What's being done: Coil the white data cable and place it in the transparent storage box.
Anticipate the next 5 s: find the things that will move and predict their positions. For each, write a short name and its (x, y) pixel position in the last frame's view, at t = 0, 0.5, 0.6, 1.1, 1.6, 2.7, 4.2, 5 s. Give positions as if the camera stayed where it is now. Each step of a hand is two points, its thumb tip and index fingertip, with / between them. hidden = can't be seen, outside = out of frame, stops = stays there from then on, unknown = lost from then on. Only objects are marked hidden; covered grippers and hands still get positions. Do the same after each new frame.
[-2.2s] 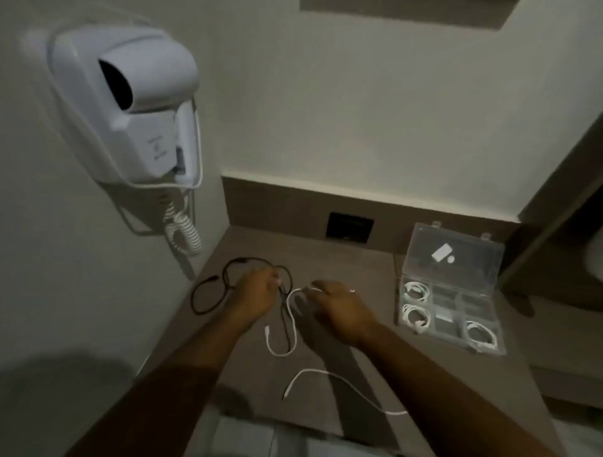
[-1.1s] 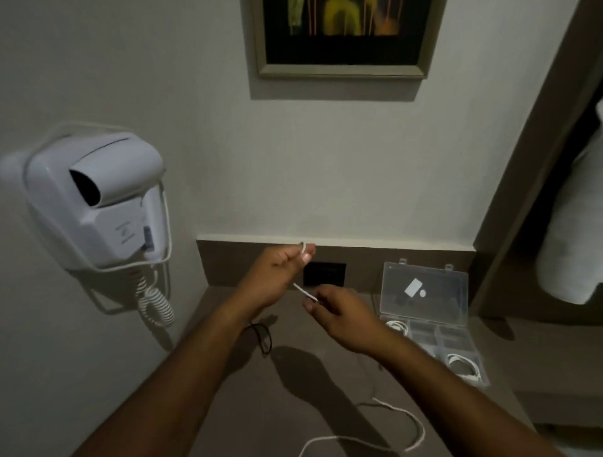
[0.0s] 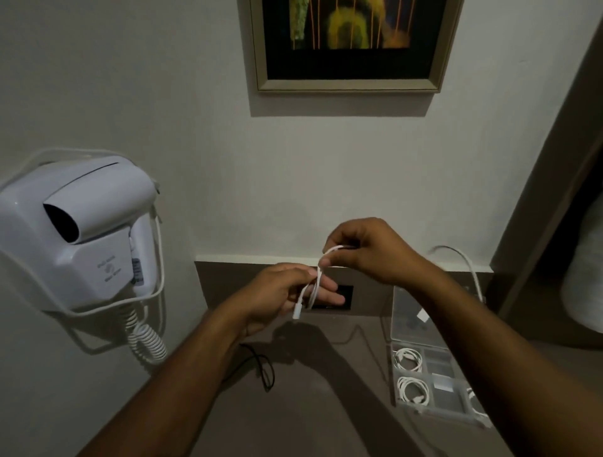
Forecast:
white data cable: (316, 279) (307, 230) (314, 235) (335, 252) (315, 239) (318, 228) (396, 296) (456, 392)
left hand: (311, 268)/(332, 284) (304, 204)/(324, 210) (318, 215)/(332, 221) (337, 237)/(359, 252) (320, 232)/(332, 235) (303, 201)/(305, 226) (400, 266)/(391, 291) (445, 379)/(441, 387)
right hand: (321, 258)/(323, 256) (314, 256)/(316, 272) (318, 259)/(320, 269) (344, 227)/(346, 242) (337, 262)/(338, 267) (312, 272)/(321, 281) (406, 286)/(403, 281) (469, 403)/(468, 399)

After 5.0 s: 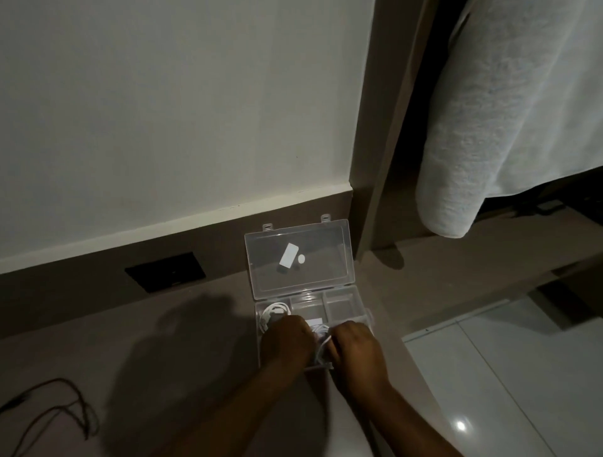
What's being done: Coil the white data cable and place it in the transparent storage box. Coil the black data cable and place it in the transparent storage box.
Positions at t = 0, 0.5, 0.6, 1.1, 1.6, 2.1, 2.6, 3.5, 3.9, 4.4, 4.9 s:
white data cable: (321, 343) (311, 345) (307, 343) (309, 342) (311, 340) (312, 344) (311, 341) (302, 347) stops
black data cable: (52, 412) (52, 412) (52, 412) (52, 412) (52, 412) (52, 412) (52, 412) outside outside outside outside
left hand: (310, 332)/(307, 341) (300, 346)/(300, 350) (296, 344)/(297, 345) (298, 346)/(300, 340) (305, 344)/(301, 321) (305, 340)/(298, 332) (288, 339)/(294, 342) outside outside outside outside
right hand: (335, 350)/(333, 347) (323, 353)/(321, 343) (316, 350)/(311, 334) (319, 351)/(316, 341) (323, 341)/(317, 335) (318, 350)/(320, 338) (323, 327)/(318, 323) outside/(32, 449) (40, 397)/(50, 404) outside (35, 272)/(27, 288)

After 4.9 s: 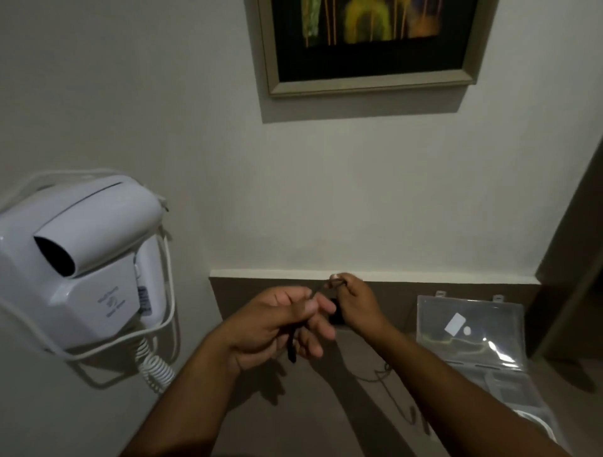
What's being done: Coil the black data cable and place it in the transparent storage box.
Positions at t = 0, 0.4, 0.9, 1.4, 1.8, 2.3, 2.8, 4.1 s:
black data cable: (306, 313) (307, 283) (322, 260) (298, 241) (328, 249) (301, 235) (321, 298) (316, 256)
left hand: (319, 304)/(335, 306) (308, 256)/(311, 233) (323, 235)/(350, 243) (306, 210)/(317, 200) (327, 224)/(343, 245) (304, 208)/(316, 203) (325, 286)/(308, 300) (330, 238)/(336, 239)
right hand: (335, 279)/(325, 287) (320, 292)/(321, 298) (332, 235)/(319, 240) (320, 263)/(320, 273) (336, 231)/(338, 237) (304, 302)/(304, 283) (356, 301)/(354, 315) (322, 315)/(323, 307)

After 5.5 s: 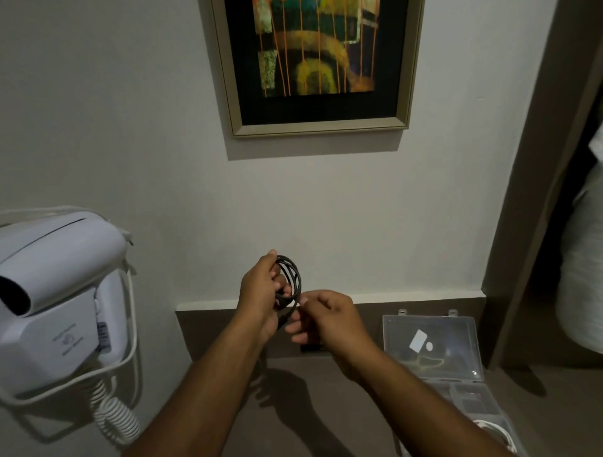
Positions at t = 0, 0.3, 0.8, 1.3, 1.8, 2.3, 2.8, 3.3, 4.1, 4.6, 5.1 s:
black data cable: (287, 283) (299, 285) (368, 320) (464, 357) (452, 366) (456, 371) (458, 372) (458, 374) (460, 376) (466, 379) (465, 383)
left hand: (276, 252)/(275, 279) (287, 255)/(286, 285) (350, 293)/(356, 310) (444, 357)/(445, 369) (431, 386)/(426, 382) (435, 391)/(433, 383) (430, 393)/(430, 394) (430, 392)/(432, 391) (432, 384)/(435, 392) (437, 397)/(442, 401) (436, 398)/(437, 396)
right hand: (303, 300)/(292, 304) (310, 275)/(299, 291) (365, 317)/(371, 320) (465, 366)/(469, 372) (453, 387)/(459, 392) (457, 388)/(458, 391) (455, 394)/(461, 396) (465, 412)/(460, 404) (460, 408)/(467, 415) (464, 408)/(452, 389) (465, 413)/(458, 403)

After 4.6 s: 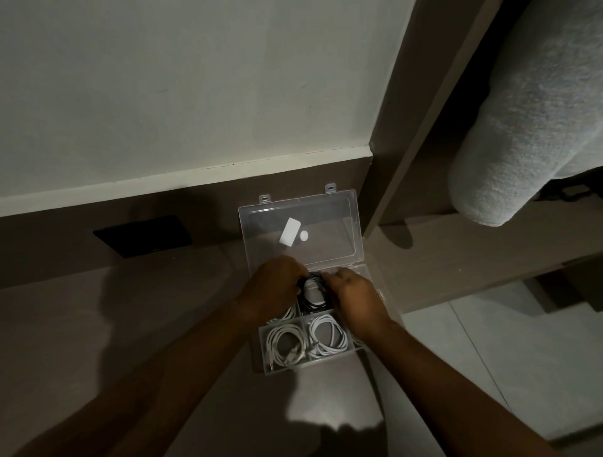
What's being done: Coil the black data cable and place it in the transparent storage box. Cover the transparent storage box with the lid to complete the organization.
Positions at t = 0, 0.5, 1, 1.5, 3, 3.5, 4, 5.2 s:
black data cable: (315, 293) (314, 297) (320, 302) (323, 304) (317, 337) stops
transparent storage box with hinged lid: (309, 285) (309, 285) (309, 285) (309, 285) (309, 285) (312, 289) (299, 326) (283, 342)
left hand: (296, 289)/(302, 291) (295, 290)/(297, 286) (306, 292)/(304, 284) (302, 294)/(297, 285) (309, 331)/(306, 330) (300, 324)/(299, 328) (280, 371)/(283, 362) (246, 421)/(250, 369)
right hand: (324, 293)/(316, 273) (326, 295)/(321, 285) (326, 299)/(323, 290) (327, 294)/(323, 289) (350, 283)/(346, 286) (384, 210)/(355, 236) (352, 330)/(349, 305) (322, 388)/(326, 332)

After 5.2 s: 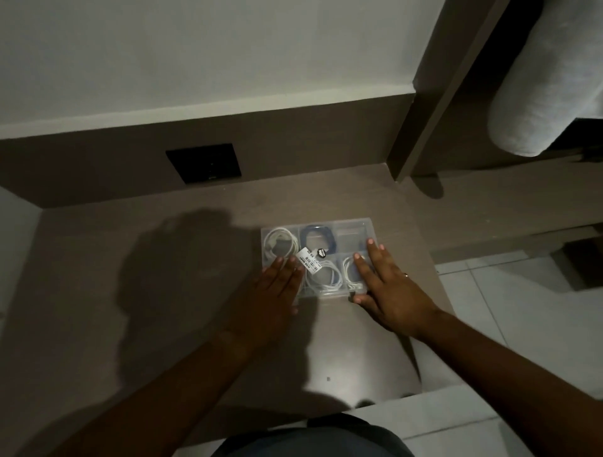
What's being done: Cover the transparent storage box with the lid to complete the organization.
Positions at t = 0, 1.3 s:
transparent storage box with hinged lid: (320, 259) (331, 208)
left hand: (289, 314)/(293, 274) (323, 235)/(304, 204)
right hand: (354, 295)/(359, 253) (352, 228)/(369, 195)

